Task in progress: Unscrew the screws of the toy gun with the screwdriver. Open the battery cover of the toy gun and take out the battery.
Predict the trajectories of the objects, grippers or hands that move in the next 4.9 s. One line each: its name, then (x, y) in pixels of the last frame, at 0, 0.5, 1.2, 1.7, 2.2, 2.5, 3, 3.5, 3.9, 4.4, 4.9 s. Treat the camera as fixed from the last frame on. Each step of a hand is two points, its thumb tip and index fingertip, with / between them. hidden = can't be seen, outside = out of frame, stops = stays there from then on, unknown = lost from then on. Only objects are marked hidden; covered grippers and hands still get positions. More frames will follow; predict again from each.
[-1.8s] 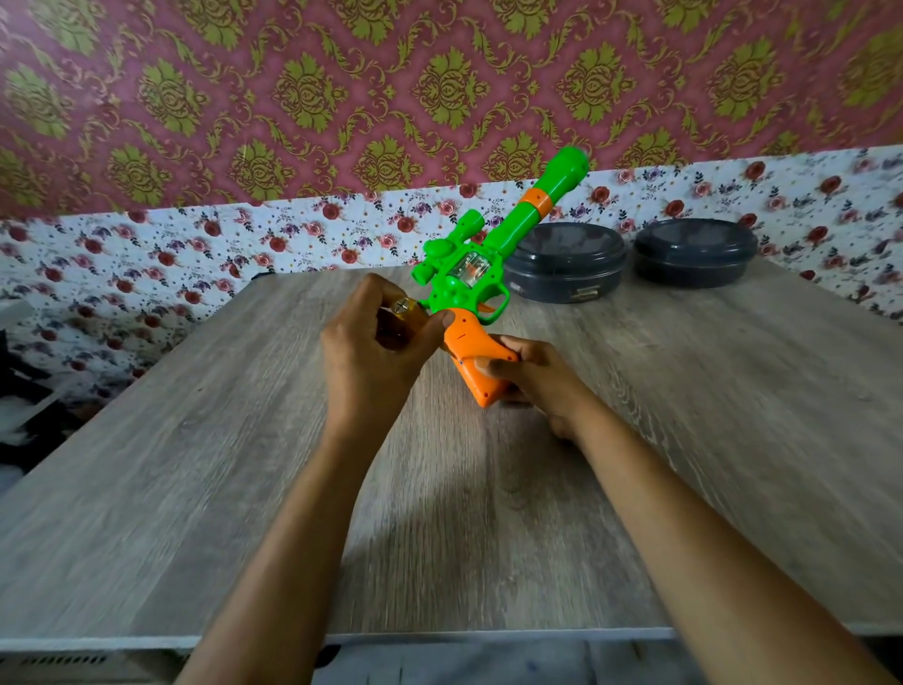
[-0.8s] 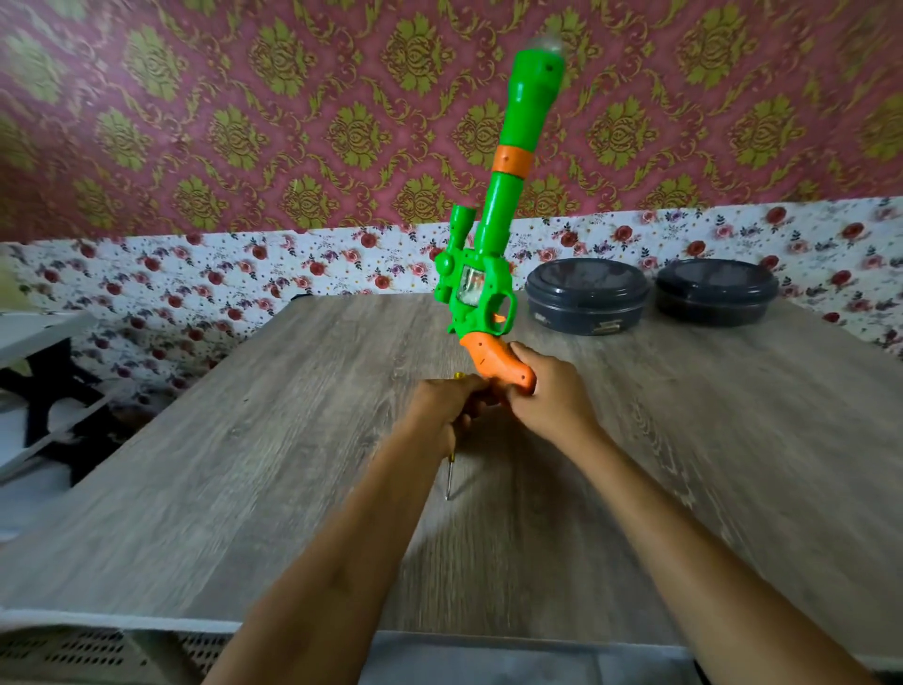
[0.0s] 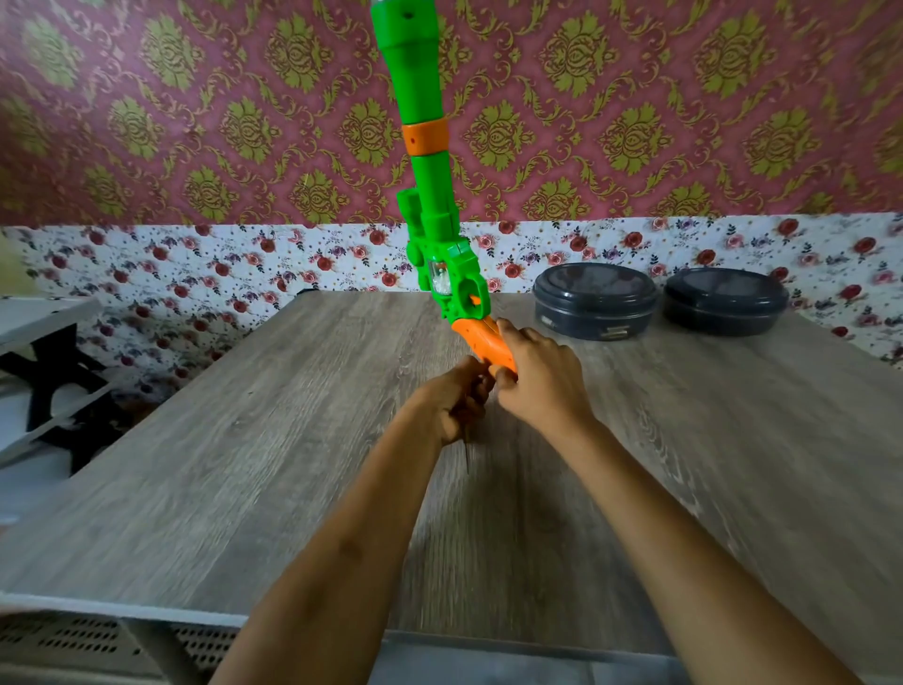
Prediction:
green and orange toy gun: (446, 251) (467, 252) (501, 265) (463, 289) (462, 302) (468, 300) (470, 310) (484, 321) (482, 328) (480, 327) (483, 321)
yellow-handled screwdriver: (466, 431) (466, 431) (439, 415) (372, 381) (358, 373) (368, 418) (411, 421) (393, 437) (374, 413) (324, 375) (405, 334)
orange battery cover: (481, 342) (491, 345) (503, 356) (457, 378) (453, 385) (459, 380) (461, 390) (457, 372) (431, 366) (350, 384) (351, 390)
left hand: (481, 361)/(488, 375) (485, 365)/(493, 379) (479, 376)/(476, 380) (374, 402)/(383, 401) (371, 389)/(373, 391) (425, 344)/(423, 367) (445, 349)/(433, 369) (462, 372)/(439, 395) (423, 347)/(422, 351) (346, 397)/(358, 385) (397, 283)/(405, 311)
right hand: (494, 360)/(496, 302) (498, 364)/(508, 310) (510, 373)/(512, 339) (461, 387)/(457, 360) (459, 391)/(453, 372) (461, 385)/(456, 370) (470, 382)/(468, 385) (464, 385)/(469, 388) (469, 391)/(468, 396) (470, 391)/(470, 394) (482, 391)/(474, 391)

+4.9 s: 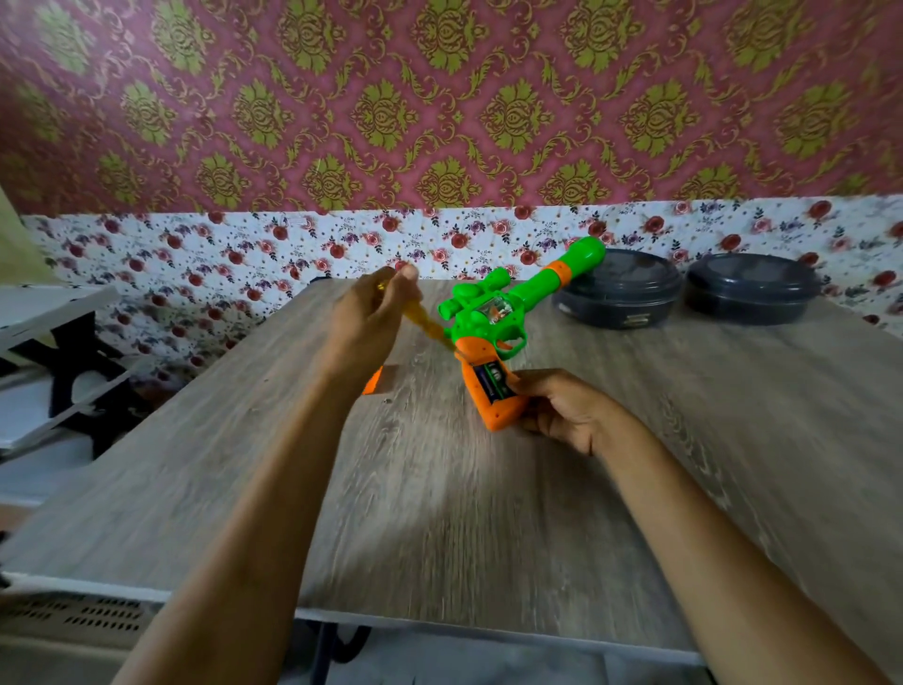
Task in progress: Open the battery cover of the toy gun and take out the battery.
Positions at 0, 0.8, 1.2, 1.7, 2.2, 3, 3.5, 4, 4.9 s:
green and orange toy gun: (502, 308) (509, 310) (522, 297) (522, 301) (519, 304) (515, 303) (513, 304) (509, 304) (529, 283)
yellow-handled screwdriver: (423, 321) (446, 333) (456, 329) hidden hidden (448, 315) (455, 318) (430, 330) (448, 351)
blue AA battery: (501, 377) (498, 377) (503, 373) (502, 377) (495, 373) (493, 375) (493, 373) (495, 372) (513, 359)
blue AA battery: (487, 383) (485, 382) (488, 376) (485, 378) (482, 379) (480, 378) (480, 378) (480, 379) (499, 366)
left hand: (416, 267)/(423, 296) (451, 323)/(441, 314) (474, 329)/(460, 317) (513, 330)/(493, 315) (487, 305)/(461, 305) (434, 275)/(419, 288) (445, 275)/(423, 285) (407, 303)/(406, 322) (489, 326)/(479, 343)
right hand: (501, 380)/(493, 380) (501, 386)/(491, 382) (502, 391)/(484, 371) (499, 392)/(487, 373) (498, 390)/(487, 373) (497, 390)/(483, 374) (496, 391)/(480, 374) (496, 395)/(478, 377) (511, 373)/(501, 350)

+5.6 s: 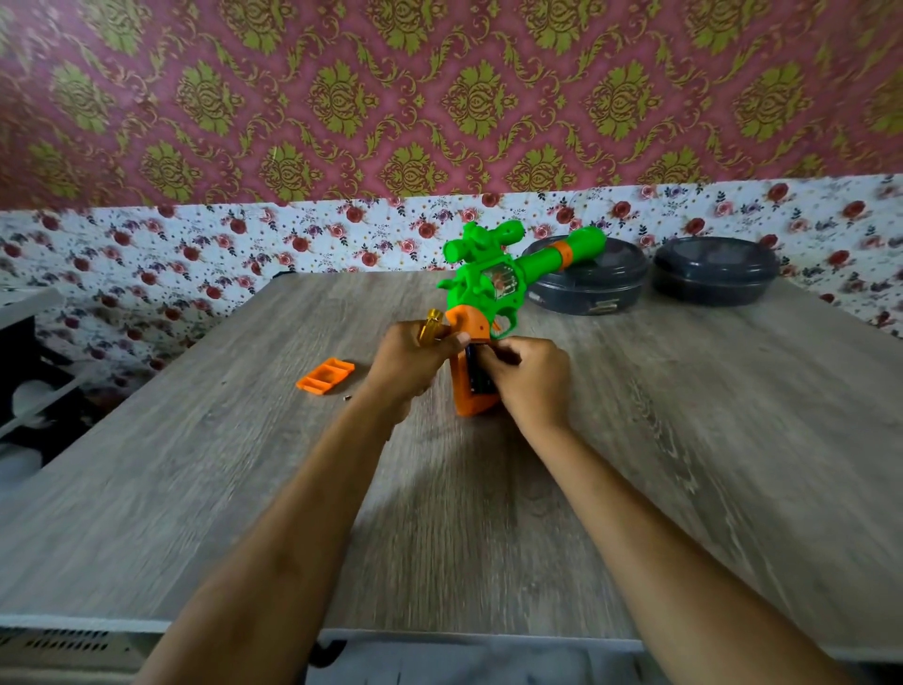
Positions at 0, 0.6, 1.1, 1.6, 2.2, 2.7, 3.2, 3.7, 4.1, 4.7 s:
green and orange toy gun: (502, 280) (518, 272) (528, 276) (503, 272) (522, 306) (522, 306) (510, 297) stops
yellow-handled screwdriver: (423, 336) (440, 312) (462, 317) (431, 318) (421, 367) (399, 311) (430, 342) (443, 340) (446, 350) (455, 387)
blue AA battery: (483, 364) (479, 358) (497, 361) (503, 358) hidden hidden (501, 362) stops
blue AA battery: (473, 370) (467, 363) (466, 361) (466, 359) (467, 364) (467, 373) (461, 385) (461, 383) (459, 384) (468, 388)
left hand: (461, 333)/(452, 344) (470, 322)/(452, 319) (494, 331)/(471, 322) (466, 321)/(446, 324) (458, 333)/(458, 347) (402, 265)/(416, 264) (424, 315)/(417, 277) (457, 327)/(436, 290) (453, 326)/(434, 292) (499, 400)/(460, 369)
right hand: (479, 340)/(483, 353) (488, 344)/(474, 341) (457, 372)/(464, 357) (479, 366)/(469, 361) (485, 338)/(473, 348) (473, 358)/(464, 359) (467, 362)/(465, 371) (466, 357)/(462, 363) (468, 358)/(464, 363) (463, 356)/(455, 367)

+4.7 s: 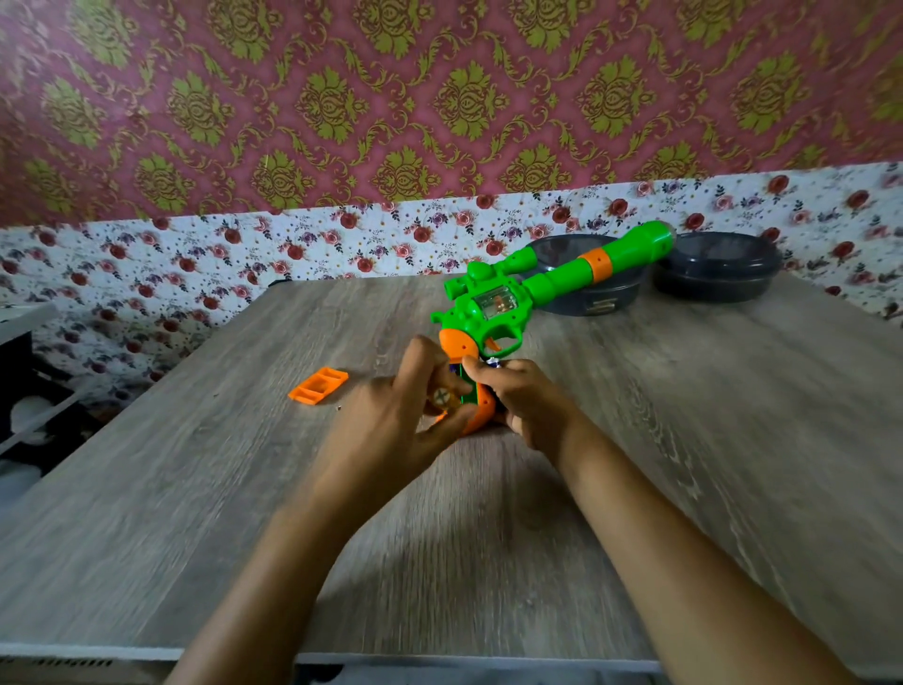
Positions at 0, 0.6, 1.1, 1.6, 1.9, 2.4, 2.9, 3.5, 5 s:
green and orange toy gun: (505, 301) (511, 308) (516, 315) (510, 329) (510, 327) (510, 330) (523, 299) (539, 285) (466, 335)
yellow-handled screwdriver: (443, 397) (379, 360) (381, 418) (378, 411) (386, 415) (399, 422) (416, 419) (413, 405) (359, 435)
blue AA battery: (494, 363) (496, 361) hidden hidden hidden hidden (500, 351) (524, 357) (507, 419)
blue AA battery: (463, 394) (472, 398) (484, 390) (502, 363) (501, 399) (498, 458) stops
blue AA battery: hidden (459, 375) hidden hidden hidden hidden (463, 358) (466, 353) hidden
left hand: (489, 410)/(447, 378) (399, 338)/(399, 339) (482, 394)/(476, 374) (504, 360)/(482, 362) (511, 360)/(500, 364) (463, 356)/(442, 381) (454, 322)/(455, 358) (476, 309)/(482, 327) (404, 352)/(395, 370)
right hand: (457, 362)/(450, 373) (459, 359)/(461, 365) (466, 356)/(467, 366) (490, 348)/(470, 353) (496, 342)/(478, 359) (473, 363)/(465, 361) (474, 357)/(469, 348) (490, 348)/(491, 354) (470, 439)/(508, 428)

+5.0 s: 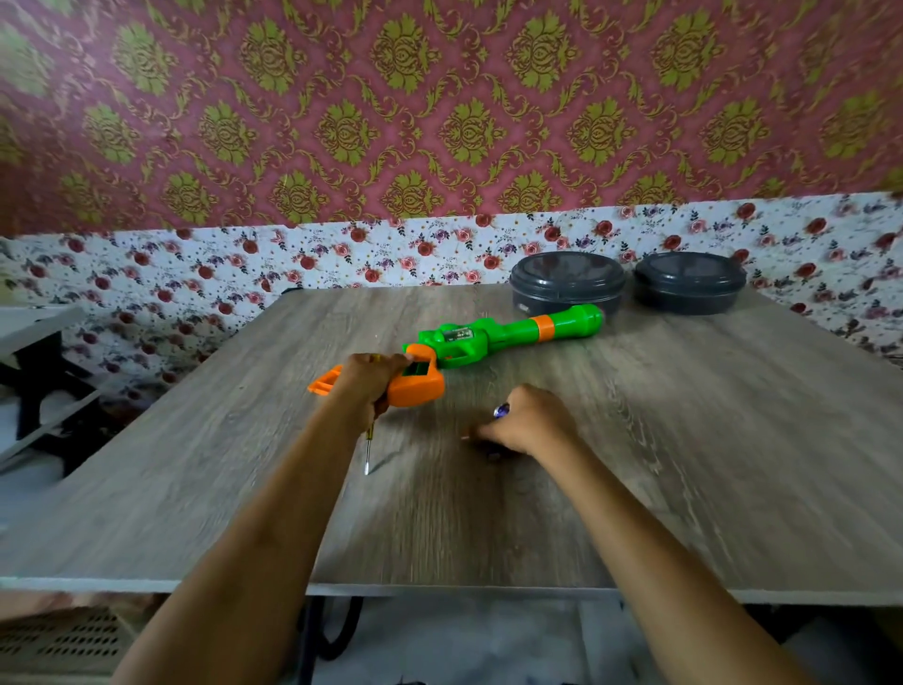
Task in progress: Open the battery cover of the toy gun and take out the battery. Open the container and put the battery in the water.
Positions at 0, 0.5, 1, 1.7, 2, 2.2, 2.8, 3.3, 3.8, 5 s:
yellow-handled screwdriver: (371, 422) (363, 434) (390, 384) (458, 397) (488, 402) (508, 406) stops
blue AA battery: (501, 411) (514, 392) (530, 404) (608, 409) (614, 401) (623, 374) (569, 413) (586, 393) stops
blue AA battery: (490, 448) (524, 407) (540, 409) (617, 419) (624, 411) (620, 412) (609, 416) (600, 418) stops
blue AA battery: hidden (507, 402) (521, 405) (599, 406) (605, 399) (600, 401) (585, 406) (573, 411) stops
round translucent grey container: (687, 292) (687, 292) (687, 292) (687, 292) (687, 292) (687, 292) (687, 292) (687, 292) (696, 292) (731, 406)
round dark grey lid: (690, 270) (690, 270) (690, 270) (690, 270) (690, 270) (690, 270) (690, 270) (690, 270) (697, 268) (739, 363)
left hand: (412, 351)/(403, 366) (414, 375)/(399, 389) (422, 324)/(435, 315) (488, 434)/(509, 432) (511, 403)/(520, 408) (522, 366)/(538, 365) (492, 362)/(504, 360) (631, 326)/(638, 322) (682, 306)/(686, 271) (663, 385)/(713, 356)
right hand: (469, 424)/(501, 417) (507, 375)/(498, 393) (517, 385)/(512, 386) (595, 385)/(593, 385) (598, 376)/(587, 373) (598, 379)/(594, 372) (551, 418)/(548, 391) (685, 345)/(697, 324) (739, 349)/(757, 342) (728, 456)/(788, 396)

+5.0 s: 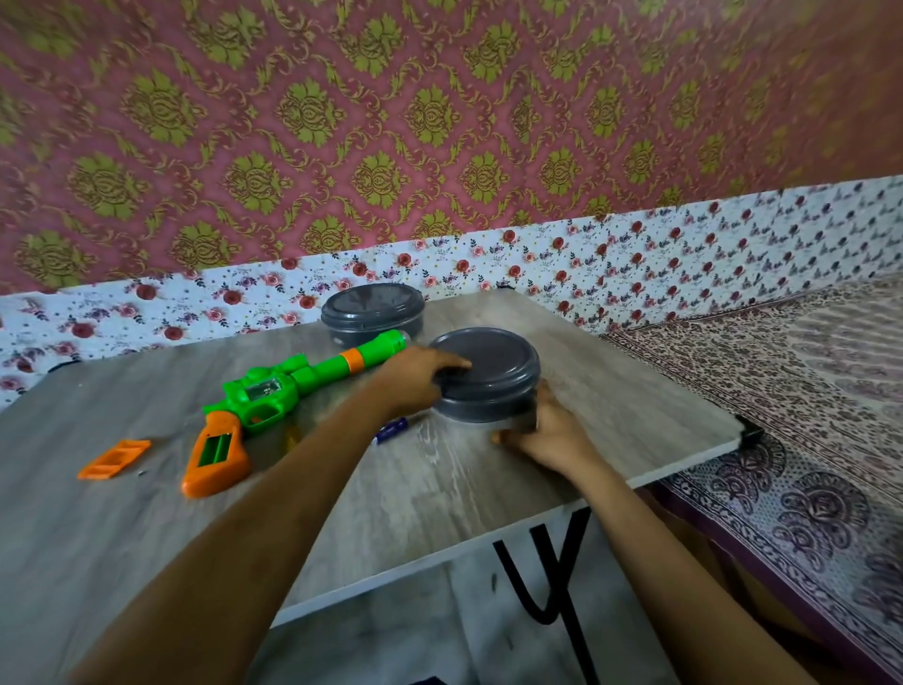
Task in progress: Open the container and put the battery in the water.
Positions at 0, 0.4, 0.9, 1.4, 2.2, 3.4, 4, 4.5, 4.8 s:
blue AA battery: (392, 429) (392, 429) (392, 429) (392, 429) (392, 429) (392, 429) (392, 429) (353, 442) (390, 417)
round translucent grey container: (485, 394) (498, 394) (484, 389) (491, 388) (484, 381) (484, 389) (465, 395) stops
round dark grey lid: (484, 360) (499, 360) (483, 355) (487, 355) (481, 316) (462, 337) stops
left hand: (434, 389)/(468, 358) (422, 370)/(459, 352) (445, 397)/(479, 366) (472, 402)/(468, 380) (470, 335)/(469, 313) (416, 349)/(410, 356) (395, 434)/(377, 410) (375, 432)/(369, 418) (378, 420)/(371, 404)
right hand: (486, 434)/(523, 377) (489, 413)/(557, 353) (500, 408)/(530, 354) (471, 415)/(530, 356) (486, 416)/(540, 349) (521, 373)/(539, 356) (485, 384)/(518, 368) (486, 383)/(515, 368) (493, 383)/(531, 368)

